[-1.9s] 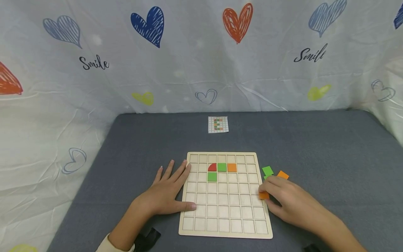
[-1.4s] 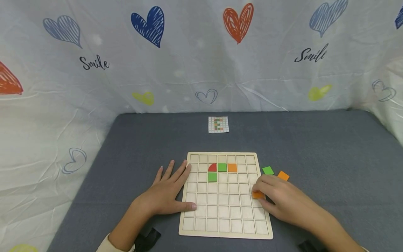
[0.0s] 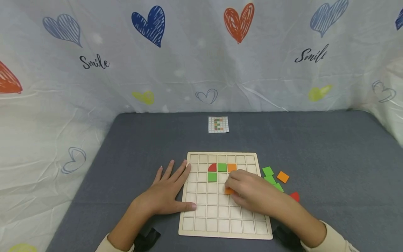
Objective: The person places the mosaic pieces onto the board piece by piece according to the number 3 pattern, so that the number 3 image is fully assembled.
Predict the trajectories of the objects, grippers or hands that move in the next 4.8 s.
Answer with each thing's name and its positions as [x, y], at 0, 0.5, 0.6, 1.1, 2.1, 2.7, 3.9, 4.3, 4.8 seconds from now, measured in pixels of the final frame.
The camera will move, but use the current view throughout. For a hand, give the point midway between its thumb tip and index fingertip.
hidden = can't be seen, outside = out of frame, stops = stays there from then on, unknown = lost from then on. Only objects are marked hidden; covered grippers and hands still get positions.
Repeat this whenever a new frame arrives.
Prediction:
orange square tile: [229, 191] [220, 189] [218, 189] [214, 189] stops
right hand: [228, 193] [220, 191] [218, 191] [215, 191] [215, 195] [250, 193] [285, 196] [281, 195] [278, 197]

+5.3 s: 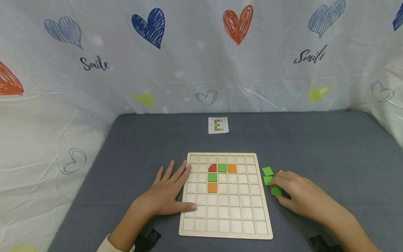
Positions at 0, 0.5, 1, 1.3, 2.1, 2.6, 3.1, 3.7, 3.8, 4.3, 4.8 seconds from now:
green square tile: [276, 190] [268, 191] [258, 192] [253, 192] [236, 190] [228, 190] [223, 189] stops
right hand: [272, 192] [264, 193] [255, 194] [249, 194] [233, 191] [227, 192] [223, 192] [222, 193] [223, 193] [239, 197] [264, 189]

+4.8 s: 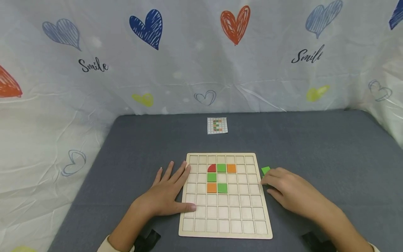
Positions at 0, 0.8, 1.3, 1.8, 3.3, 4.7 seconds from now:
green square tile: [267, 181] [267, 183] [268, 185] [257, 187] [216, 201] [210, 199]
right hand: [263, 189] [266, 187] [267, 187] [259, 191] [220, 203] [215, 207]

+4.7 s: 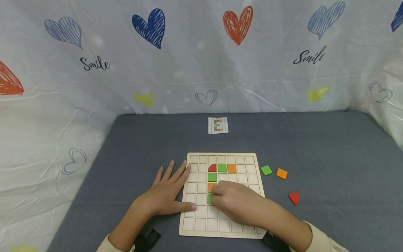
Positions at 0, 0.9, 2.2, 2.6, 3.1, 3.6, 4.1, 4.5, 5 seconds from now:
red quarter-circle tile: [294, 198] hidden [282, 195] [281, 195] [272, 200] [248, 209] [225, 212] [216, 212] [213, 211]
right hand: [215, 206] [252, 197] [281, 199] [283, 200] [275, 205] [252, 211] [229, 213] [221, 213] [214, 213]

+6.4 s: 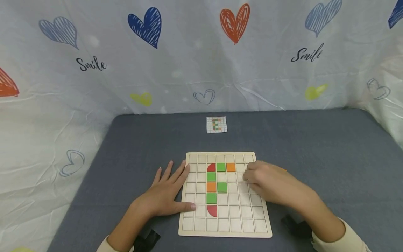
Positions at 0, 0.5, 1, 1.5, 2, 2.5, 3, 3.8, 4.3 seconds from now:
green square tile: [265, 169] [265, 169] [263, 176] [243, 191] [233, 201] [226, 211] stops
right hand: [249, 184] [265, 172] [265, 179] [246, 194] [237, 204] [229, 212] [224, 216] [278, 179] [276, 180]

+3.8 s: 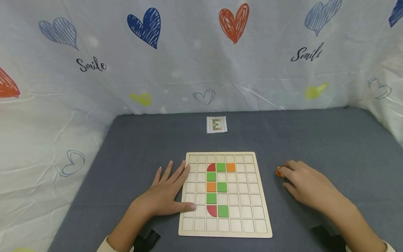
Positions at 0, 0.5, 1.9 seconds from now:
orange square tile: [279, 173] [276, 175] [243, 212]
right hand: [278, 179] [276, 180] [243, 212]

